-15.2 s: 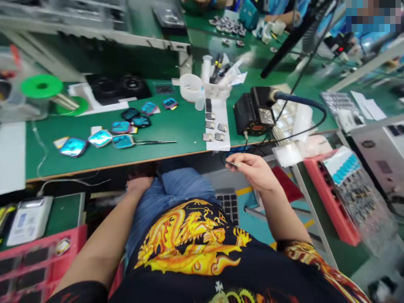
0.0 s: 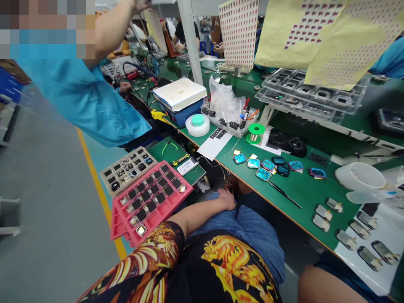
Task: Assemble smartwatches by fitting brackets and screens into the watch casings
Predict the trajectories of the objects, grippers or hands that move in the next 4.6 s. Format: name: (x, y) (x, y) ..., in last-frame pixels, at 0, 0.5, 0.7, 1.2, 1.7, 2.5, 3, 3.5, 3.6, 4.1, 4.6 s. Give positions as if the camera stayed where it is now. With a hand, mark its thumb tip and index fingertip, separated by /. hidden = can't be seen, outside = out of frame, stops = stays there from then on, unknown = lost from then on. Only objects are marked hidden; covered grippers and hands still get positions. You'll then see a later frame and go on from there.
watch screen with blue film: (263, 174) (263, 174) (263, 174) (263, 174) (263, 174) (259, 175) (275, 167) (265, 200) (261, 203) (262, 192) (252, 178)
left hand: (237, 203)/(232, 191) (236, 202)/(232, 191) (237, 202)/(233, 192) (236, 202)/(232, 189) (235, 201)/(230, 189) (233, 201)/(229, 190) (248, 208)/(247, 204) (261, 207)/(262, 186) (262, 211)/(263, 191) (262, 195)/(263, 183) (250, 178)/(252, 171)

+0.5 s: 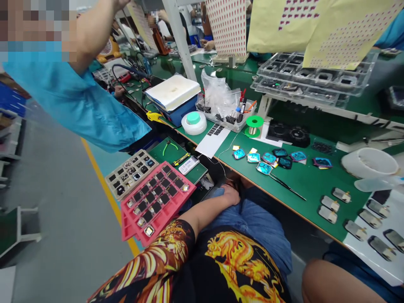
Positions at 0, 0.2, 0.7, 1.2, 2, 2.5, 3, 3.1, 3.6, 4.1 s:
watch screen with blue film: (264, 168) (264, 168) (264, 168) (264, 168) (259, 170) (275, 161) (266, 196) (262, 200) (262, 188) (251, 175)
left hand: (239, 198)/(235, 187) (240, 198)/(236, 188) (240, 198)/(235, 186) (238, 197)/(233, 185) (237, 198)/(232, 186) (250, 204)/(250, 201) (262, 204)/(262, 183) (263, 208)/(264, 187) (263, 192)/(264, 179) (249, 175)/(252, 167)

